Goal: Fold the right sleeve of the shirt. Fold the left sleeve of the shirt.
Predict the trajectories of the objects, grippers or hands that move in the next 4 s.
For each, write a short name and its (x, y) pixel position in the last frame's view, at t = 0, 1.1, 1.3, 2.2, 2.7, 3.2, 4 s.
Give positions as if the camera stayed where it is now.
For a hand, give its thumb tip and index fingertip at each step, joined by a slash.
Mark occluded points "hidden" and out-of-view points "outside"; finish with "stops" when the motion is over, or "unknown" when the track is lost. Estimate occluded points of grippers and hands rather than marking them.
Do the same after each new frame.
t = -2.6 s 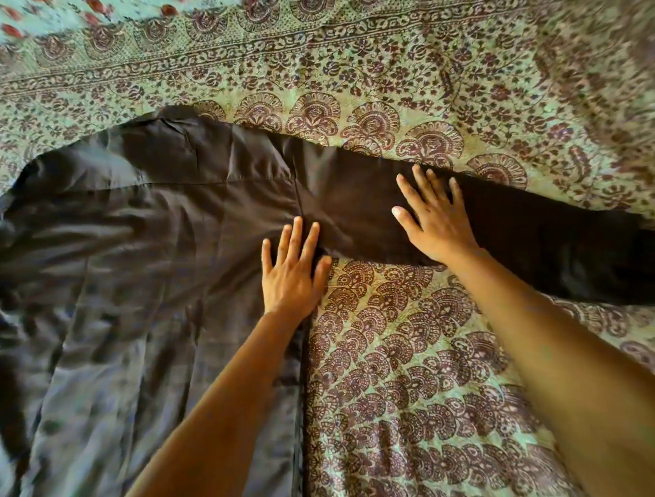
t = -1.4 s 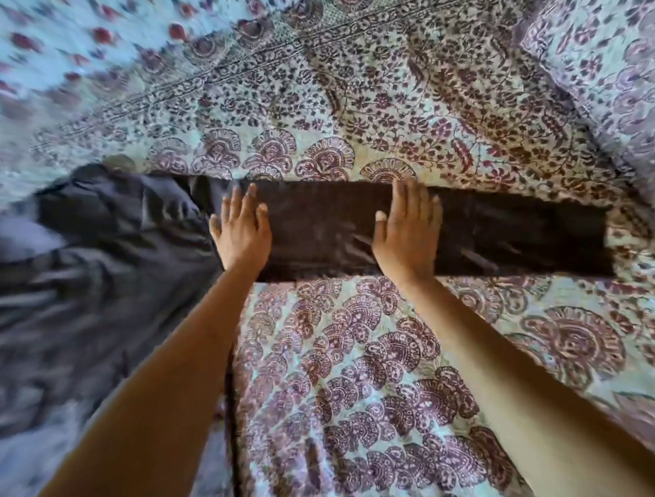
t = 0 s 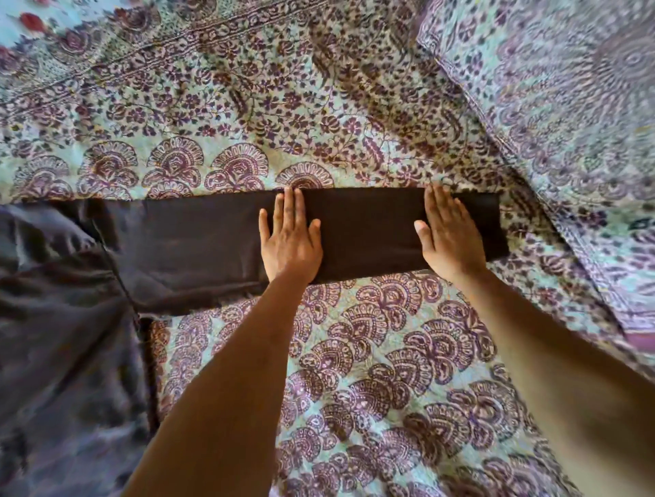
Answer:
dark brown long-sleeved shirt: (36, 384) (36, 384) (36, 384) (36, 384) (36, 384) (36, 384) (77, 436)
left hand: (312, 219)/(293, 189) (311, 229)/(297, 195) (298, 318)/(269, 273) unknown
right hand: (420, 221)/(431, 194) (418, 224)/(447, 189) (400, 292)/(422, 244) unknown

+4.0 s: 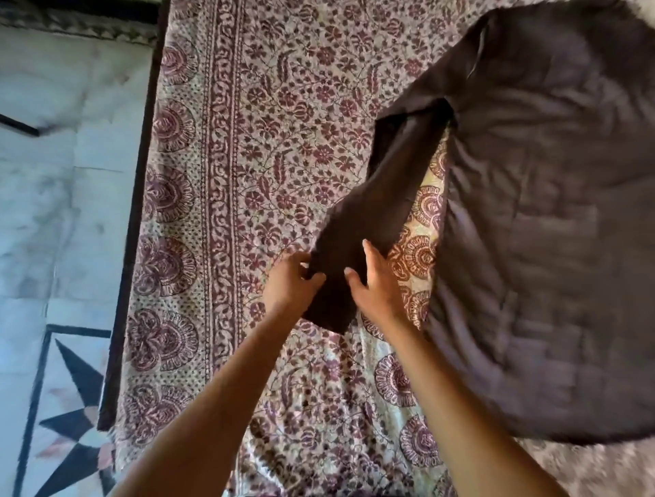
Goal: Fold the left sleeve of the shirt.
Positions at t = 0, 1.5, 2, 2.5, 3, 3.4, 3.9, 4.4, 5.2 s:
dark brown long-sleeved shirt: (573, 220) (488, 127) (497, 130) (566, 177) (585, 190) (582, 173) (579, 121) (570, 140) (579, 167)
left hand: (319, 270)/(308, 254) (141, 73)/(149, 60) (151, 81)/(129, 45) (322, 113)/(339, 93) (322, 98)/(326, 100) (386, 33)/(389, 23) (378, 53)/(368, 43) (359, 10)/(367, 9) (428, 44)/(422, 14)
right hand: (347, 265)/(365, 236) (344, 69)/(342, 69) (325, 94)/(339, 105) (409, 124)/(420, 110) (454, 132)/(453, 134) (477, 52)/(474, 25) (467, 33)/(470, 33) (465, 72)/(483, 60) (471, 95)/(487, 76)

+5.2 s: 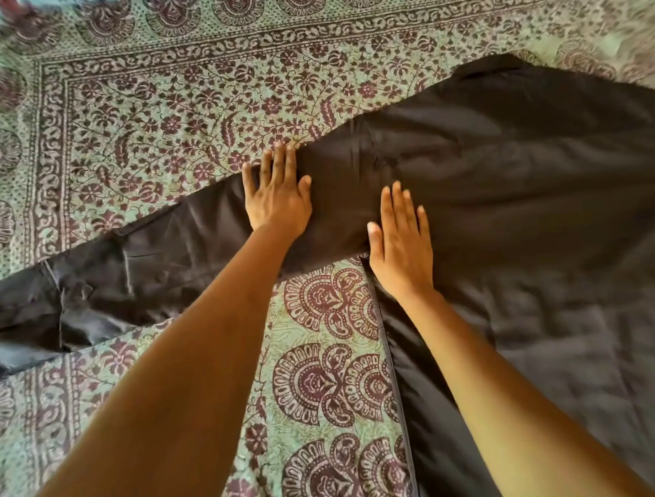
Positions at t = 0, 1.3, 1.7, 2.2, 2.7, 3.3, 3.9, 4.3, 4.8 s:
left hand: (303, 174)/(285, 144) (333, 201)/(325, 166) (293, 197)/(274, 166) (129, 243)/(98, 219) (18, 318)/outside outside (90, 451)/(34, 400) outside outside
right hand: (373, 221)/(387, 188) (399, 238)/(432, 216) (330, 210)/(348, 174) (308, 222)/(331, 184) (221, 263)/(239, 223) (158, 302)/(171, 258) (206, 421)/(227, 349) outside outside

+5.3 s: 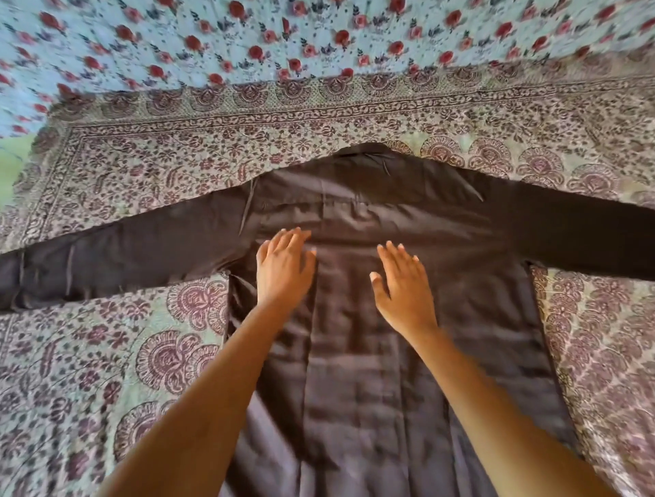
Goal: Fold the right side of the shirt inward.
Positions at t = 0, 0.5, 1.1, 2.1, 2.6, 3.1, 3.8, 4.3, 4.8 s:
dark brown long-sleeved shirt: (384, 343) (384, 343) (384, 343) (384, 343) (384, 343) (384, 343) (391, 353) (388, 322) (438, 337)
left hand: (312, 250)/(307, 233) (325, 181)/(324, 167) (310, 230)/(307, 209) (296, 422)/(279, 386) (300, 489)/(285, 446) outside outside outside/(211, 494) outside
right hand: (374, 273)/(379, 245) (366, 193)/(369, 178) (359, 235)/(360, 213) (333, 383)/(340, 347) (330, 449)/(331, 402) outside (221, 366)/(223, 331) (227, 319)/(239, 279) (325, 318)/(340, 270)

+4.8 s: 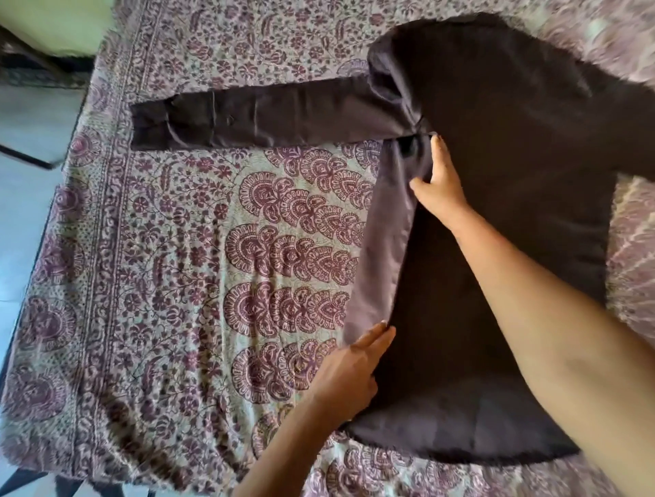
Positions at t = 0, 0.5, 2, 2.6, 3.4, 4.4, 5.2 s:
dark brown long-sleeved shirt: (501, 225) (496, 232) (479, 201) (482, 234) (488, 251) (493, 216) (493, 218)
left hand: (364, 371)/(394, 318) (395, 401)/(405, 392) (201, 138)/(184, 144) (452, 129)/(443, 114) (436, 247)/(414, 223) (412, 99)/(403, 101) (398, 126)/(385, 114)
right hand: (414, 179)/(437, 138) (426, 229)/(427, 206) (337, 171)/(346, 142) (515, 84)/(461, 101) outside (432, 12)/(439, 27) (452, 40)/(460, 38)

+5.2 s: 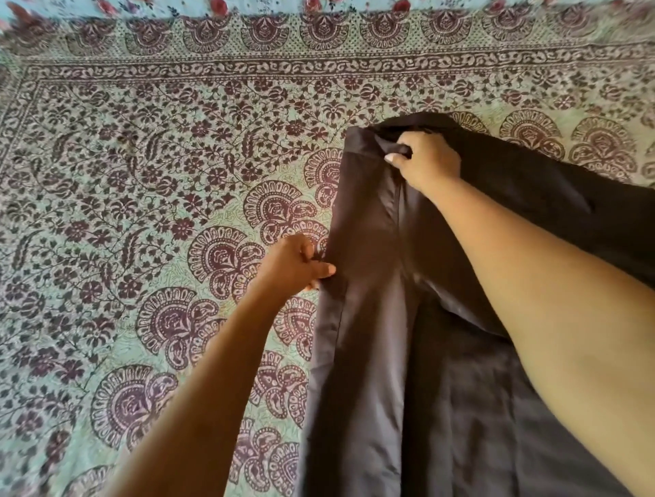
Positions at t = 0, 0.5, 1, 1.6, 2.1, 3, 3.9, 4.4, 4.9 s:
dark brown long-sleeved shirt: (486, 374) (484, 384) (484, 384) (484, 384) (484, 384) (431, 393) (497, 436) (490, 419) (487, 406)
left hand: (331, 270)/(309, 261) (371, 405)/(379, 355) outside/(372, 478) outside outside outside outside outside outside
right hand: (391, 150)/(403, 145) (385, 258)/(384, 220) (358, 400)/(351, 348) (348, 485)/(358, 416) (343, 478)/(360, 408) outside outside/(474, 471) outside outside

